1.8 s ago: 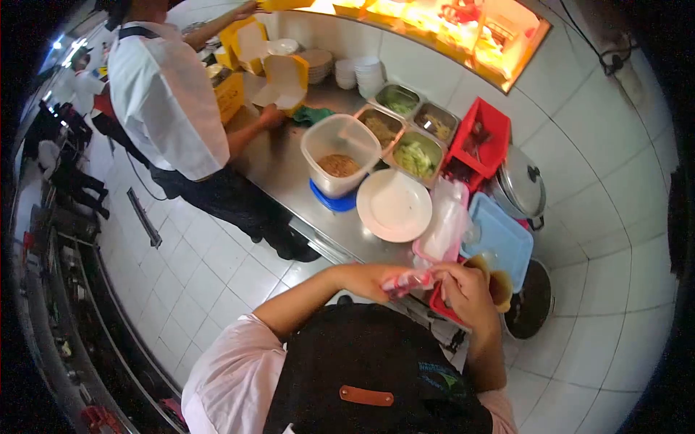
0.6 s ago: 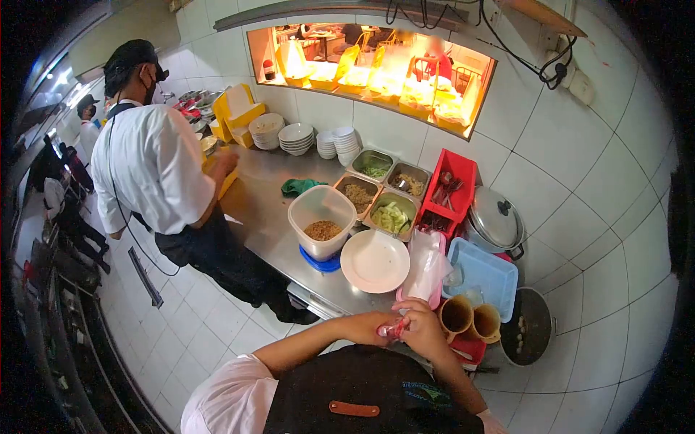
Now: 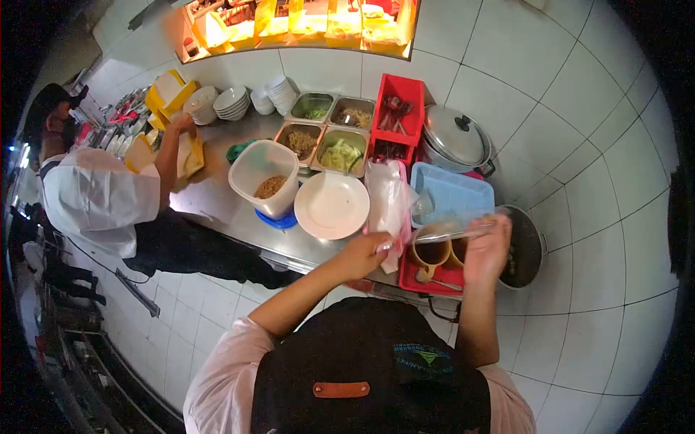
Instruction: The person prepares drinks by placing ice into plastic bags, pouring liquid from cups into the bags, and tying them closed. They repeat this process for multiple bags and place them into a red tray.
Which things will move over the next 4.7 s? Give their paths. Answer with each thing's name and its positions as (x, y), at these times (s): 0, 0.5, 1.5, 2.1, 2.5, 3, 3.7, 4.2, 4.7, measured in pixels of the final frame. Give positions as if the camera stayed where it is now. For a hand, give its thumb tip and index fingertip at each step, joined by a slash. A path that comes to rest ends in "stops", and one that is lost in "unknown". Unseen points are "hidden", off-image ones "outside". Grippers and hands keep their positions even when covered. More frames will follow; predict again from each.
red-printed pack of plastic bags: (384, 247) (392, 213) stops
clear plastic bag: (447, 229) (422, 282) (370, 284) (392, 285) (380, 282) (380, 279) (380, 281) (381, 278) (389, 277)
left hand: (386, 257)/(392, 238) (414, 259)/(418, 257) (362, 288)/(349, 294) (385, 274)/(389, 264) (380, 292)/(375, 271) (373, 281)/(367, 269) (378, 286)/(378, 260) (372, 270)/(372, 259) (383, 274)/(379, 273)
right hand: (503, 220)/(496, 214) (415, 253)/(415, 246) (374, 287)/(382, 289) (407, 282)/(408, 276) (390, 274)/(392, 269) (383, 281)/(386, 271) (395, 278)/(392, 264) (379, 291)/(388, 271) (399, 285)/(404, 280)

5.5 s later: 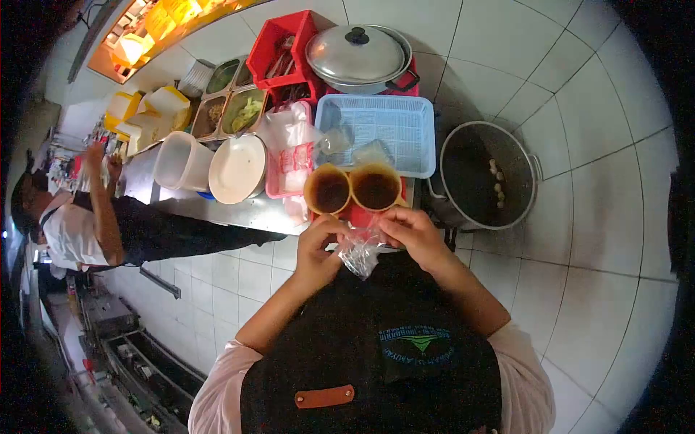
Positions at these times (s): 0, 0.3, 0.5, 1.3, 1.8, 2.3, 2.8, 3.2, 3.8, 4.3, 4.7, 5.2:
clear plastic bag: (361, 250) (389, 241) (398, 244) (363, 224) (388, 225) (406, 222) (410, 210) (419, 205) (424, 213) (413, 207) (393, 222) (293, 232)
left hand: (351, 244)/(348, 237) (372, 244)/(371, 243) (387, 250)/(381, 262) (355, 237)/(347, 224) (381, 227)/(376, 217) (388, 226)/(395, 214) (382, 216)/(395, 212) (400, 217)/(398, 207) (401, 226)/(389, 228) (367, 219)/(349, 230) (361, 242)/(354, 223) (263, 238)/(263, 238)
right hand: (384, 220)/(376, 221) (408, 208)/(400, 198) (403, 204)/(394, 192) (408, 201)/(406, 188) (401, 203)/(390, 194) (419, 201)/(420, 203) (437, 184)/(429, 191) (447, 195)/(440, 186) (473, 185)/(465, 194) (467, 160)/(459, 173) (436, 173)/(427, 179) (326, 231)/(339, 232)

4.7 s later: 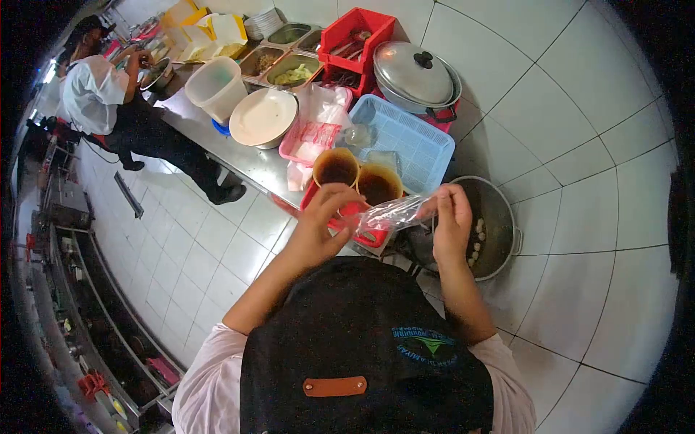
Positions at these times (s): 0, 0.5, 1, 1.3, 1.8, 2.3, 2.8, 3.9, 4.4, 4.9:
red-printed pack of plastic bags: (317, 135) (317, 135) (317, 135) (317, 135) (317, 135) (317, 135) (317, 135) (292, 120) (263, 143) (279, 165)
clear plastic bag: (391, 215) (301, 184) (301, 204) (294, 189) (264, 173) (245, 172) (249, 224) hidden hidden hidden
left hand: (356, 220)/(359, 200) (268, 179)/(267, 180) (272, 207)/(260, 199) (264, 162)/(268, 162) (235, 155)/(242, 156) (219, 158)/(226, 160) (242, 222)/(252, 226) (235, 165)/(244, 152) (251, 155)/(248, 122) (252, 165)/(253, 131)
right hand: (443, 191)/(433, 194) (335, 194)/(345, 200) (344, 209)/(349, 218) (340, 210)/(352, 208) (313, 174)/(321, 166) (283, 169)/(306, 135) (275, 210)/(276, 193) (297, 109)/(301, 111) (257, 131)/(255, 125) (265, 166)/(260, 156)

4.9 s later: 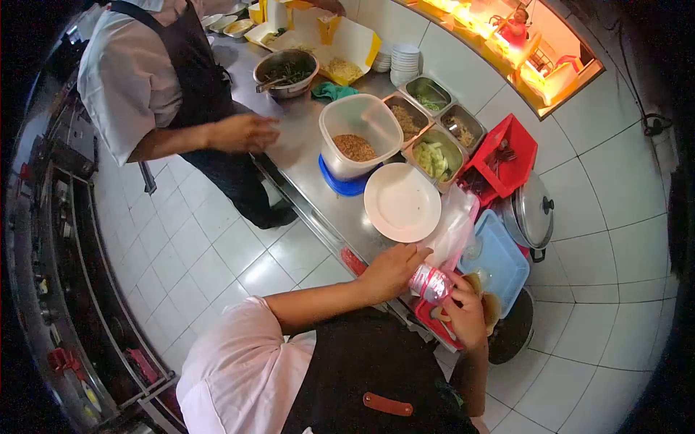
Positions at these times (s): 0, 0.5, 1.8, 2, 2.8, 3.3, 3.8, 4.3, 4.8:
red-printed pack of plastic bags: (430, 283) (428, 285) (444, 239) stops
clear plastic bag: hidden hidden (478, 267) (460, 279) (439, 267) (444, 273) (428, 297) (435, 304) (440, 309)
left hand: (408, 279)/(428, 249) (403, 284)/(421, 252) (479, 237)/(492, 246) (458, 274)/(460, 260) (404, 249)/(402, 249) (404, 254)/(408, 252) (432, 296)/(418, 294) (424, 313)/(408, 310) (437, 303)/(442, 290)
right hand: (441, 300)/(435, 285) (436, 301)/(429, 292) (502, 277)/(491, 282) (482, 283)/(473, 293) (477, 286)/(468, 289) (490, 293)/(484, 292) (415, 306)/(426, 304) (443, 312)/(451, 318) (449, 312)/(462, 303)

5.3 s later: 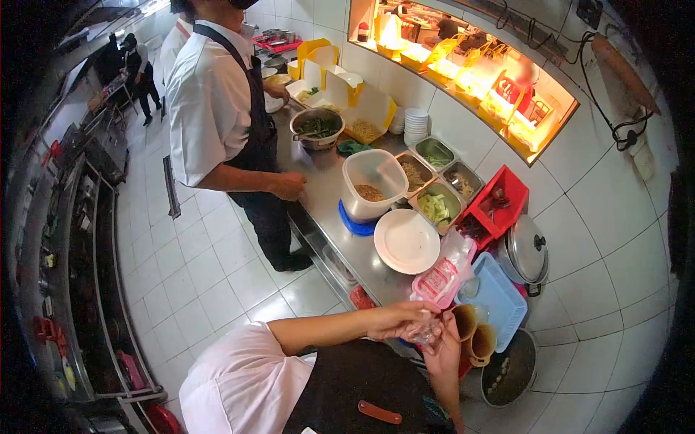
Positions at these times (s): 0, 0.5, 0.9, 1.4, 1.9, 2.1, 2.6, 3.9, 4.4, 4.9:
clear plastic bag: (424, 330) (434, 332) (446, 334) (458, 333) (459, 355) (456, 372) (485, 382) (487, 381) (493, 364) (483, 358)
yellow plastic mug: (482, 341) (482, 341) (482, 341) (482, 341) (482, 341) (480, 341) (528, 362) (486, 363) (514, 369) (508, 369)
left hand: (425, 316)/(437, 308) (430, 335)/(439, 312) (434, 343)/(443, 330) (446, 338)/(445, 334) (450, 351)/(458, 344) (450, 365)/(459, 359) (481, 378)/(484, 375) (485, 378)/(481, 375) (490, 362)/(486, 358) (476, 361)/(472, 357)
right hand: (443, 323)/(446, 318) (440, 331)/(447, 327) (434, 336)/(459, 317) (454, 351)/(461, 350) (478, 366)/(494, 358) (488, 358)/(485, 360) (529, 382)/(523, 381) (491, 370)/(484, 375) (518, 382)/(511, 385) (523, 377)/(516, 382)

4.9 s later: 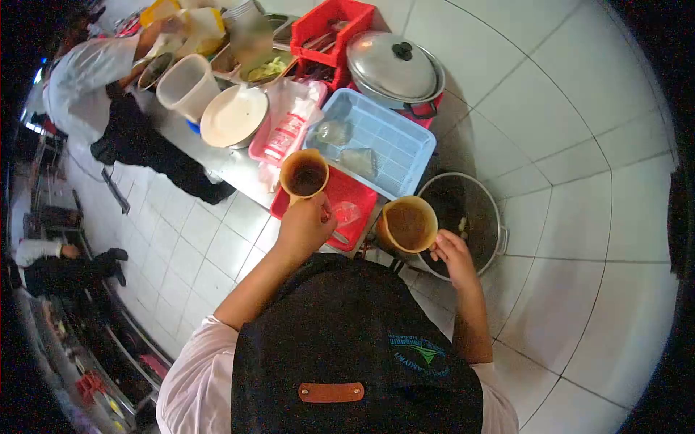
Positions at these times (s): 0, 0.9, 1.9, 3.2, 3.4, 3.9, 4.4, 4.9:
yellow plastic mug: (407, 226) (381, 218) (382, 219) (381, 225) (381, 225) (380, 224) (381, 223) (392, 214)
left hand: (332, 218)/(325, 214) (338, 216)/(334, 212) (340, 215)/(339, 210) (339, 217)/(340, 210) (339, 214)/(339, 210) (339, 215)/(340, 209) (338, 213)/(339, 209) (333, 212)/(332, 208)
right hand: (438, 235)/(431, 245) (411, 222)/(413, 234) (408, 219)/(414, 231) (405, 222)/(416, 236) (405, 222)/(415, 236) (403, 221)/(413, 233) (405, 220)/(415, 233) (422, 210)/(424, 226)

